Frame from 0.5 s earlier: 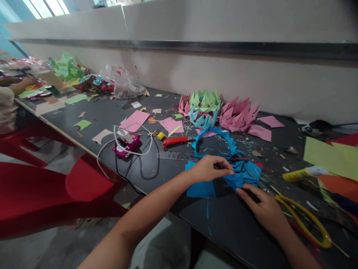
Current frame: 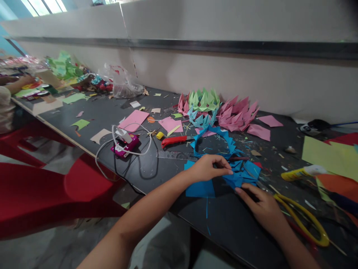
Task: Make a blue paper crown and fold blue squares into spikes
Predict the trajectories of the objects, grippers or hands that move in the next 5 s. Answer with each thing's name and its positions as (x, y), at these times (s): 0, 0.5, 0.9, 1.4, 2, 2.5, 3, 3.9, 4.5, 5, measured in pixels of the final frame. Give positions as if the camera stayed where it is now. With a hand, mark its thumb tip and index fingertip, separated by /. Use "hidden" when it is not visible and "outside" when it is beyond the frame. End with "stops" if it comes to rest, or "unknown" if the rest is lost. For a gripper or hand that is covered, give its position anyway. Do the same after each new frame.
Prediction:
blue paper square: (200, 185) (200, 185) (201, 177) (200, 175) (180, 146) (72, 139) (71, 147) (72, 137) (69, 143) (16, 145)
left hand: (235, 175)/(230, 172) (205, 166)/(202, 163) (196, 169)/(193, 161) (190, 163)/(192, 158) (166, 142)/(158, 147) (87, 147)/(85, 152) (86, 152)/(87, 158) (91, 144)/(95, 153) (87, 150)/(90, 154) (49, 151)/(52, 153)

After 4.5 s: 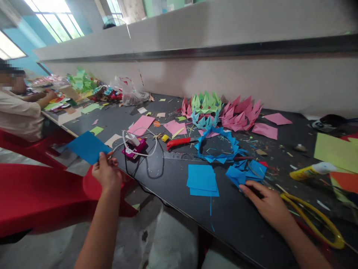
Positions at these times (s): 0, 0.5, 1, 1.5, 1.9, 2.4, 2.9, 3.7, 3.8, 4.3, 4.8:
folded blue paper spike: (235, 176) (235, 176) (235, 176) (231, 179) (227, 176) (227, 183) (228, 188) (222, 190) (222, 190) (225, 190) (227, 190)
blue paper square: (89, 147) (51, 150) (46, 151) hidden hidden hidden hidden hidden hidden hidden hidden
left hand: (103, 153)/(105, 156) (74, 154)/(76, 155) (65, 159)/(67, 158) (206, 180)/(202, 169) (234, 182)/(224, 179) (233, 185)/(227, 184) (228, 184)/(229, 187) (218, 186)/(220, 189) (219, 186)/(220, 189) (217, 190)/(211, 189) (225, 211)/(227, 193)
right hand: (239, 186)/(241, 189) (240, 186)/(240, 189) (240, 185)/(240, 190) (234, 187)/(238, 195) (234, 186)/(232, 184) (233, 191)/(230, 187) (233, 185)/(227, 181) (235, 190)/(225, 188) (235, 190)/(225, 189) (234, 191)/(224, 189) (232, 192)/(226, 185)

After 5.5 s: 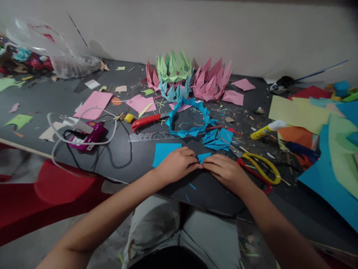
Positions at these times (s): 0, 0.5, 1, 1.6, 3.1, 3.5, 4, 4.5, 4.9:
folded blue paper spike: (204, 158) (202, 159) (201, 160) (201, 160) (208, 149) hidden hidden hidden hidden
blue paper square: (166, 152) (166, 152) (166, 152) (166, 152) (169, 155) (183, 148) (204, 159) stops
left hand: (201, 167)/(197, 165) (198, 168)/(198, 164) (199, 169)/(195, 170) (198, 175)/(194, 174) (163, 154)/(166, 140) (174, 144)/(173, 146) (192, 157)/(196, 153) (190, 160)/(195, 161) (189, 160)/(197, 160)
right hand: (207, 167)/(200, 167) (202, 164)/(202, 166) (203, 162)/(204, 165) (203, 161)/(204, 164) (211, 155)/(211, 158) (211, 149)/(212, 140) (216, 157)/(212, 159) (222, 163)/(212, 162) (222, 164)/(211, 163)

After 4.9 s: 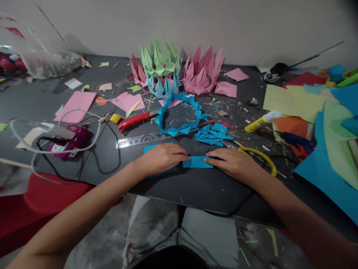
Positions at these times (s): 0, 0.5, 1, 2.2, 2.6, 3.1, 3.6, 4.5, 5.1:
left hand: (181, 160)/(189, 160) (182, 163)/(188, 162) (183, 163)/(188, 160) (183, 163)/(187, 162) (186, 168)/(191, 165) (181, 170)/(193, 160) (186, 173)/(185, 160) (190, 151)/(187, 140) (189, 155)/(193, 151)
right hand: (215, 162)/(204, 161) (215, 161)/(204, 161) (214, 161)/(204, 160) (214, 160)/(204, 160) (215, 165)/(201, 161) (208, 162)/(202, 161) (219, 162)/(213, 163) (195, 157)/(196, 160) (204, 158)/(210, 167)

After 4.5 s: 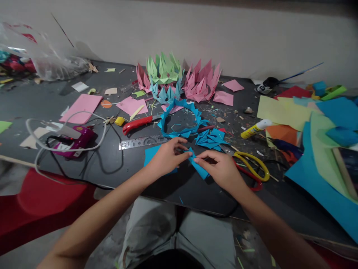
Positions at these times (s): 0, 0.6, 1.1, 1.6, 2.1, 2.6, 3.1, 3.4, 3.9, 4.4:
blue paper square: (199, 164) (198, 170) (197, 171) (199, 173) (200, 174) (200, 175) stops
left hand: (191, 154)/(188, 143) (189, 157)/(193, 154) (189, 159)/(185, 161) (191, 167)/(191, 166) (192, 170)/(191, 168) (191, 171)/(191, 169) (192, 171)/(192, 168) (192, 171)/(192, 168) (197, 176)/(196, 165) (200, 184)/(196, 167)
right hand: (196, 159)/(196, 162) (204, 161)/(209, 169) (204, 162)/(201, 161) (204, 166)/(196, 162) (205, 167)/(197, 164) (205, 167)/(197, 166) (206, 167)/(198, 167) (206, 168)/(198, 167) (203, 169)/(197, 167) (201, 163)/(194, 159)

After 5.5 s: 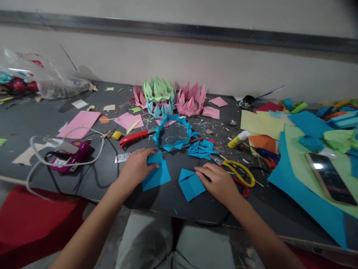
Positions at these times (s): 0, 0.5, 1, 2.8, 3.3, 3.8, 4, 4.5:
blue paper square: (191, 185) (184, 192) hidden (173, 161) stops
blue paper square: (156, 170) (171, 164) (183, 165) (198, 185) (200, 173) (191, 193) (188, 181) (191, 181)
metal ruler: (128, 157) (128, 157) (128, 157) (128, 157) (130, 159) (77, 180) (194, 160) (197, 170)
left hand: (156, 163)/(155, 155) (170, 153)/(169, 156) (172, 154)/(175, 162) (194, 183)/(196, 188) (190, 186)/(195, 179) (189, 179)/(189, 174) (189, 176)/(189, 173) (190, 172)/(189, 177)
right hand: (199, 172)/(194, 170) (194, 189)/(189, 183) (186, 180)/(184, 175) unknown

